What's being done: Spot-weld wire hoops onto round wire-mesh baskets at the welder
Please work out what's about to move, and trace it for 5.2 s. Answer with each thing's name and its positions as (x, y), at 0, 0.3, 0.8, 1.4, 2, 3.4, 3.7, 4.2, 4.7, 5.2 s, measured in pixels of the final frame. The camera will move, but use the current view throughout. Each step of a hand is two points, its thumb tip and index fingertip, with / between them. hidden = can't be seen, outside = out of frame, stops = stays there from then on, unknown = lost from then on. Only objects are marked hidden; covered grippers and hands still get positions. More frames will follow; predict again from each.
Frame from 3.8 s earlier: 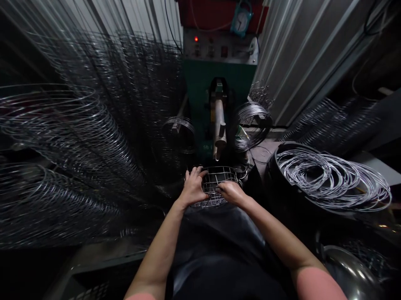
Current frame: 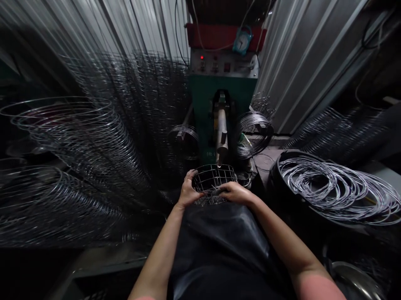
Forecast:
round wire-mesh basket: (214, 182) (217, 187) (219, 183) (220, 180) (219, 174) hidden hidden (216, 188) (217, 187) (219, 182)
left hand: (206, 190)/(198, 170) (210, 194)/(208, 173) (214, 188)/(213, 169) (214, 184)/(212, 165) (214, 177)/(212, 160) unknown
right hand: (221, 194)/(214, 195) (218, 190)/(214, 190) (221, 191)/(216, 185) (220, 184)/(217, 182) (221, 177)/(219, 173) (251, 221)/(248, 218) (244, 212)/(242, 206) (220, 190)/(215, 189) (220, 194)/(215, 189) (220, 185)/(216, 181)

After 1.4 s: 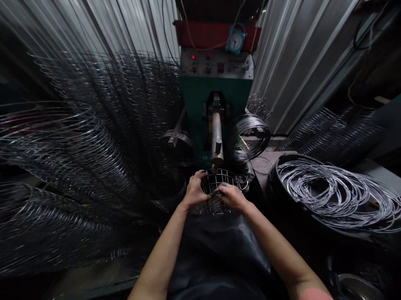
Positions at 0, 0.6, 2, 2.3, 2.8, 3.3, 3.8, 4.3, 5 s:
round wire-mesh basket: (216, 190) (215, 183) hidden hidden (212, 200) (213, 198) (215, 193) (212, 187) (212, 181)
right hand: (217, 195)/(213, 193) (217, 187)/(215, 182) (250, 233)/(247, 229) (243, 225)/(241, 217) (216, 202)/(211, 201) (216, 206)/(211, 201) (216, 196)/(212, 192) (216, 187)/(212, 185) (228, 208)/(224, 206)

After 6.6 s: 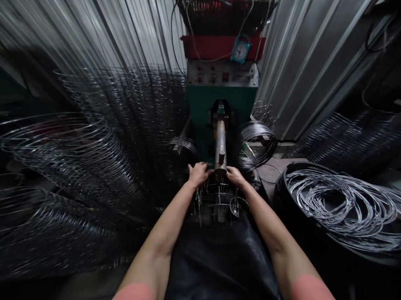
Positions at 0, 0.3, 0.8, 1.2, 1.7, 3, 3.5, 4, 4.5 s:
round wire-mesh basket: (217, 197) (217, 199) (154, 244) (121, 254) (119, 264) hidden hidden hidden hidden
round wire-mesh basket: hidden hidden (205, 195) (198, 194) (208, 211) (222, 251) stops
wire hoop: hidden hidden hidden hidden hidden hidden (186, 161) (180, 170) (168, 174)
left hand: (211, 172)/(210, 171) (210, 190)/(213, 192) (138, 227)/(150, 221) (109, 252)/(117, 246) (164, 245)/(164, 234) (199, 187)/(195, 177) (196, 184)/(197, 180) (192, 195)/(195, 192) (142, 175)/(149, 163)
right hand: (222, 172)/(222, 176) (225, 175)/(226, 178) (208, 194)/(212, 191) (194, 196)/(201, 192) (225, 206)/(230, 208) unknown

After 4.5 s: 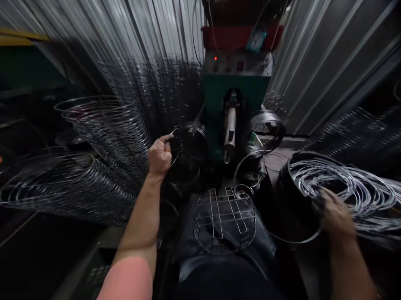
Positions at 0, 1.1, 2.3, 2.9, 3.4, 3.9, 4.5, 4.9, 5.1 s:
wire hoop: (187, 147) (223, 223) (221, 225) (220, 224) (219, 223) hidden hidden hidden hidden
wire hoop: (279, 197) (223, 223) (221, 225) (220, 224) (219, 223) hidden hidden hidden hidden
wire hoop: hidden hidden hidden hidden hidden (173, 182) (223, 214) stops
left hand: (168, 144)/(173, 137) (197, 211)/(196, 204) unknown
right hand: (317, 189)/(312, 187) (252, 213)/(250, 207) (250, 215)/(246, 210) (255, 240)/(249, 214) (248, 245)/(248, 216) (252, 202)/(253, 187) (253, 205)/(249, 198) (252, 209)/(248, 201) (253, 208)/(248, 201)

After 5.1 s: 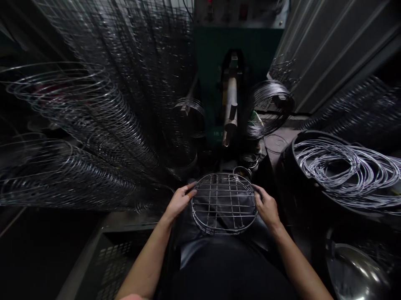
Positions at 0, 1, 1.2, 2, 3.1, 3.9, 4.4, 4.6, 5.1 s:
wire hoop: hidden hidden hidden hidden (272, 119) (224, 201) stops
left hand: (199, 189)/(198, 182) (199, 196)/(198, 186) (196, 194)/(196, 186) (187, 167)/(185, 162) (200, 149)/(201, 146) (193, 185)/(197, 184) (199, 191)/(201, 186) (200, 191)/(202, 186) (198, 200)/(201, 193)
right hand: (256, 192)/(250, 185) (254, 197)/(251, 189) (255, 196)/(251, 189) (261, 142)/(264, 147) (289, 155)/(296, 158) (256, 196)/(252, 191) (254, 195)/(251, 187) (254, 194)/(249, 187) (253, 199)/(250, 190)

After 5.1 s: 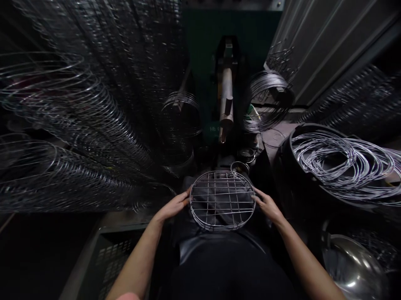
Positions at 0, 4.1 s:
round wire-mesh basket: (222, 200) (207, 199)
left hand: (196, 198)/(198, 191) (148, 286)/(144, 282)

